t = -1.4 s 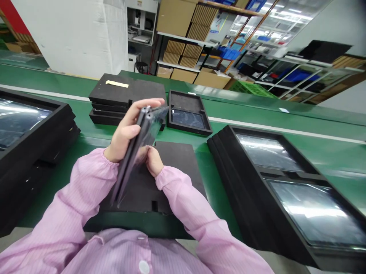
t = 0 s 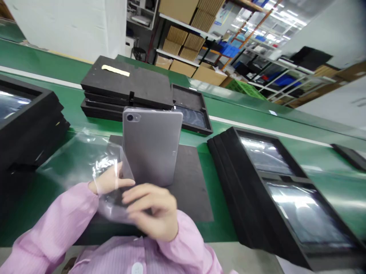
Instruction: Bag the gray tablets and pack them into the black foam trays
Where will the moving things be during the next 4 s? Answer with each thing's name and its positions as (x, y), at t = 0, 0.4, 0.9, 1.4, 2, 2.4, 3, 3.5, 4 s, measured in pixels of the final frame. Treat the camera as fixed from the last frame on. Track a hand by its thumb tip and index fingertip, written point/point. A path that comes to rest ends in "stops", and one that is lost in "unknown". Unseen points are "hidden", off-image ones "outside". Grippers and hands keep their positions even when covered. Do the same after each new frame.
gray tablet in clear film: (152, 148) (148, 152) (190, 167) (186, 178) (178, 177) stops
gray tablet in clear film: hidden (122, 119) (131, 154) (120, 143) (134, 147) (139, 148) (138, 147) (130, 146) (158, 144)
left hand: (136, 181)/(136, 169) (137, 179)/(136, 163) (129, 167)/(124, 166) (108, 166)/(105, 163) (114, 183)/(118, 172) (114, 181)/(118, 174) (114, 180)/(118, 172) (112, 179)/(113, 169) (129, 183)/(134, 166)
right hand: (129, 213)/(127, 218) (167, 170)/(171, 161) (217, 185)/(211, 181) (163, 201)/(164, 188) (158, 159)/(159, 156) (152, 157)/(152, 160) (73, 227)/(77, 233) (171, 164)/(172, 162) (150, 187)/(152, 170)

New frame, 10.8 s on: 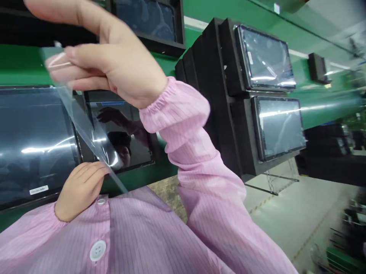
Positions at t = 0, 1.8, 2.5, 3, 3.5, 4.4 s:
gray tablet in clear film: (34, 145) hidden hidden outside hidden hidden
gray tablet in clear film: (119, 131) (22, 158) outside outside hidden hidden
left hand: (101, 173)/(109, 172) outside unknown

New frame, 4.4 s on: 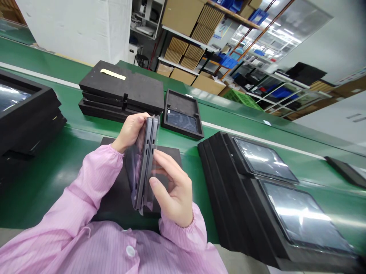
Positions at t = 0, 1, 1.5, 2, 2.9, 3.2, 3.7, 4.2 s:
gray tablet in clear film: (151, 161) (161, 153) (162, 157) (135, 155) (142, 148) (146, 155) (149, 162) (149, 153)
gray tablet in clear film: (141, 162) (149, 152) (151, 156) (129, 156) (134, 150) (138, 157) (140, 165) (142, 154)
right hand: (149, 178)/(149, 151) (164, 166)/(158, 147) (147, 175)/(151, 144) (131, 198)/(131, 163) (136, 202)/(136, 159) (134, 197)/(147, 147) (136, 187)/(141, 153) (133, 179)/(133, 156)

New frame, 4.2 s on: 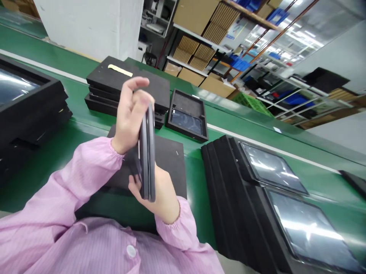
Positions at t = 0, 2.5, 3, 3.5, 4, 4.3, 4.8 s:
gray tablet in clear film: (152, 151) (140, 132) (150, 139) (152, 140) (157, 150) (158, 161) (152, 171)
gray tablet in clear film: (144, 151) (135, 131) (142, 139) (145, 140) (148, 151) (150, 160) (146, 169)
right hand: (133, 176)/(135, 153) (130, 179)/(138, 142) (135, 172)/(137, 147) (149, 166)/(139, 158) (156, 151)/(157, 130) (163, 145)/(167, 127) (166, 142)/(167, 138)

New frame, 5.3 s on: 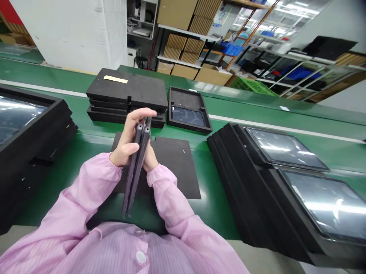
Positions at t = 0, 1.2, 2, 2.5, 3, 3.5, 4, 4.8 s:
gray tablet in clear film: (139, 169) (142, 149) (143, 153) (192, 158) (182, 164) stops
gray tablet in clear film: (132, 169) hidden (117, 158) (126, 149) (133, 150) (136, 149) (134, 147) (153, 149)
left hand: (139, 147)/(149, 119) (127, 163)/(128, 156) (124, 151)/(122, 153) (120, 152)/(119, 154) (126, 158)/(126, 156) (123, 169)/(127, 160) (122, 168)/(120, 165) (130, 163)/(135, 156)
right hand: (148, 134)/(136, 142) (94, 199)/(102, 203) (163, 162)/(163, 161) (194, 178)/(196, 168) (167, 169)/(164, 166) (137, 163)/(135, 166) (109, 199)/(118, 202) (161, 173)/(162, 166)

